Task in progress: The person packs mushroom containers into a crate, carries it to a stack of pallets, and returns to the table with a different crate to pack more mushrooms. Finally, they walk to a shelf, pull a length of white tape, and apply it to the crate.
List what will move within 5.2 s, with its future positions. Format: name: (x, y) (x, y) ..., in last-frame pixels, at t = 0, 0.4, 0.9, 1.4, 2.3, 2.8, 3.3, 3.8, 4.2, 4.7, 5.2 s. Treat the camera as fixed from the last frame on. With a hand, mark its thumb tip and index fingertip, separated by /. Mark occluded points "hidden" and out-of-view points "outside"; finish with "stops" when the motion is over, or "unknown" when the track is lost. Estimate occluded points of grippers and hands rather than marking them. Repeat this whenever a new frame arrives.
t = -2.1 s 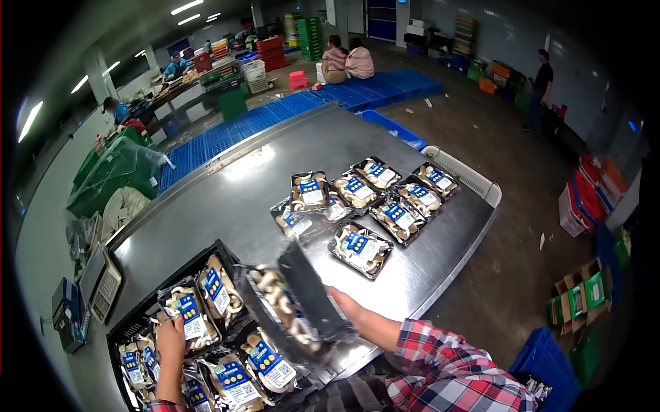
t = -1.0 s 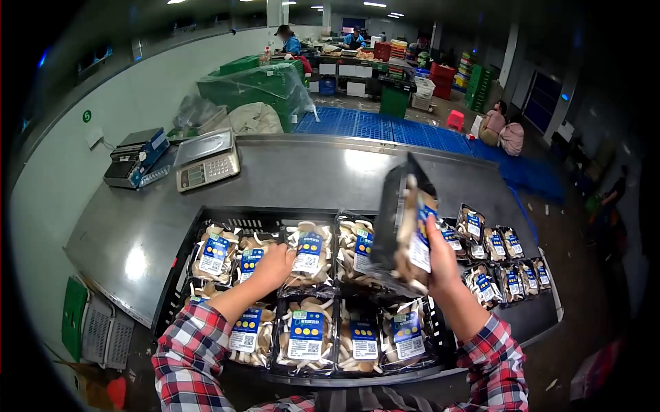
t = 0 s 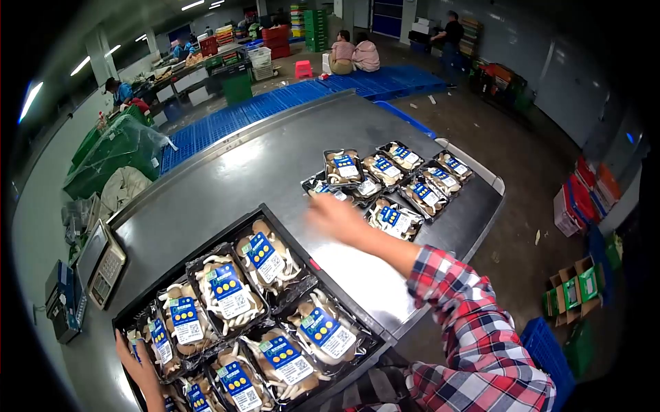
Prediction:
wrapped mushroom tray with blue label: (392, 219) (390, 221) (253, 236) (110, 353) (131, 344) (125, 345) stops
left hand: (136, 345)/(117, 331) (188, 343)/(171, 321) (243, 330)/(203, 281) (105, 349)/(90, 333) (143, 339)/(127, 321) (137, 338)/(121, 325) (183, 296)/(172, 277) (227, 294)/(214, 270) (225, 295)/(213, 270) (231, 258)/(221, 238) (402, 208)/(391, 216)
right hand: (308, 218)/(312, 211) (406, 233)/(402, 243) (302, 281)/(296, 279) (262, 382)/(257, 374) (200, 302)/(192, 287) (198, 311)/(192, 287) (239, 279)/(223, 257) (257, 275)/(250, 248) (299, 275)/(289, 242) (467, 175)/(475, 167) (453, 180)/(455, 183)

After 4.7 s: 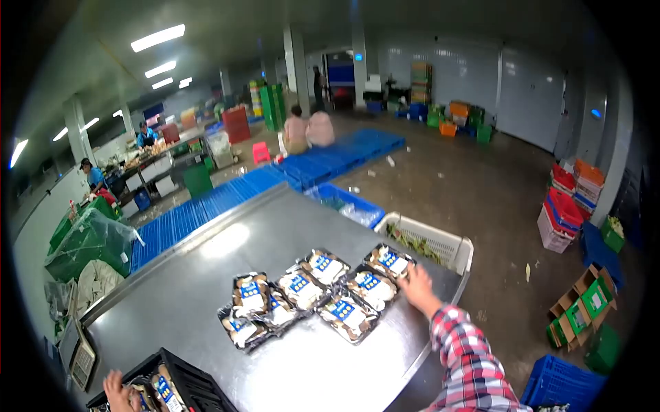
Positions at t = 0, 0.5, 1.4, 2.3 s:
wrapped mushroom tray with blue label: (348, 315) (337, 323) (332, 315) outside
wrapped mushroom tray with blue label: (391, 263) (387, 276) (376, 310) outside
left hand: (133, 394)/(126, 378) (321, 332)/(313, 338) (330, 318)/(334, 320) outside
right hand: (402, 276)/(413, 261) (391, 278)/(396, 278) (380, 312)/(372, 317) outside

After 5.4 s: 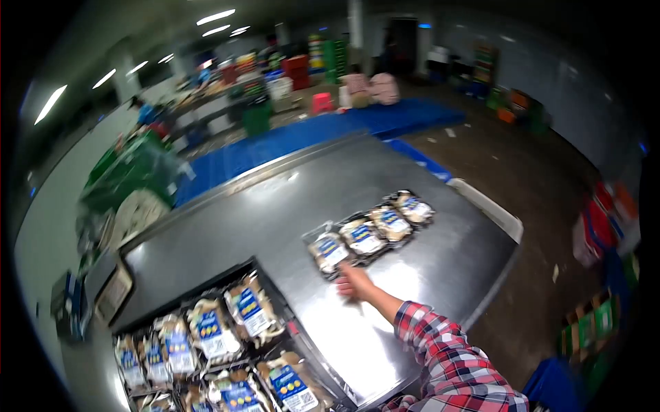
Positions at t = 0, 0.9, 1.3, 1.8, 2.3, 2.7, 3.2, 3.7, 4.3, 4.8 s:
wrapped mushroom tray with blue label: hidden (273, 354) outside outside stops

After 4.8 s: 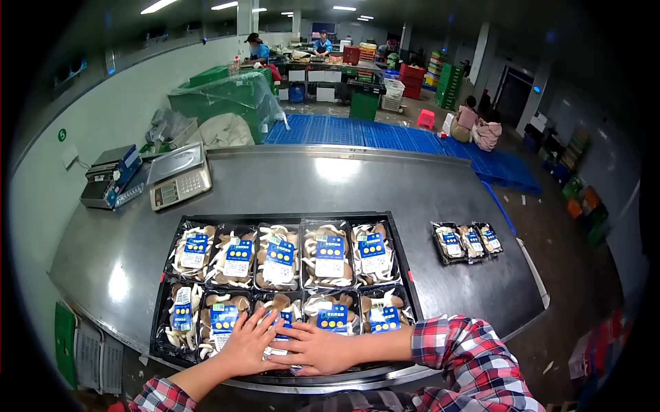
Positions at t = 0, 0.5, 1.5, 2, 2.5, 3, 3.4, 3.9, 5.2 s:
left hand: (287, 366)/(280, 322) (211, 251)/(196, 231) (177, 248)/(166, 233) (176, 265)/(163, 258) stops
right hand: (295, 371)/(272, 356) (313, 259)/(307, 240) (358, 268)/(356, 244) (354, 272)/(350, 250) stops

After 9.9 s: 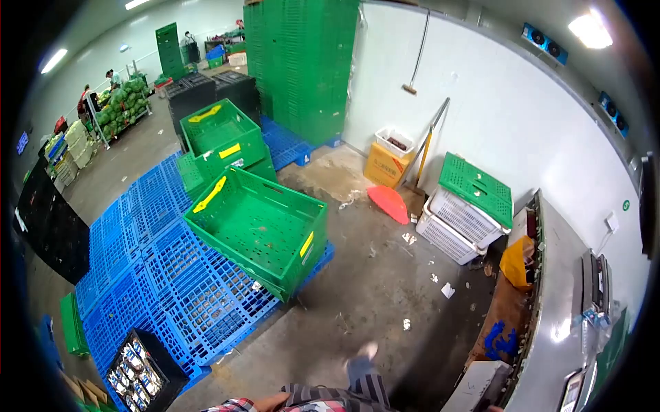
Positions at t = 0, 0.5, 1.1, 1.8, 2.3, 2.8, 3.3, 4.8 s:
black collapsible plastic crate: (190, 85) (190, 85) (190, 85) (190, 85) (190, 85) (181, 89) (180, 75) hidden

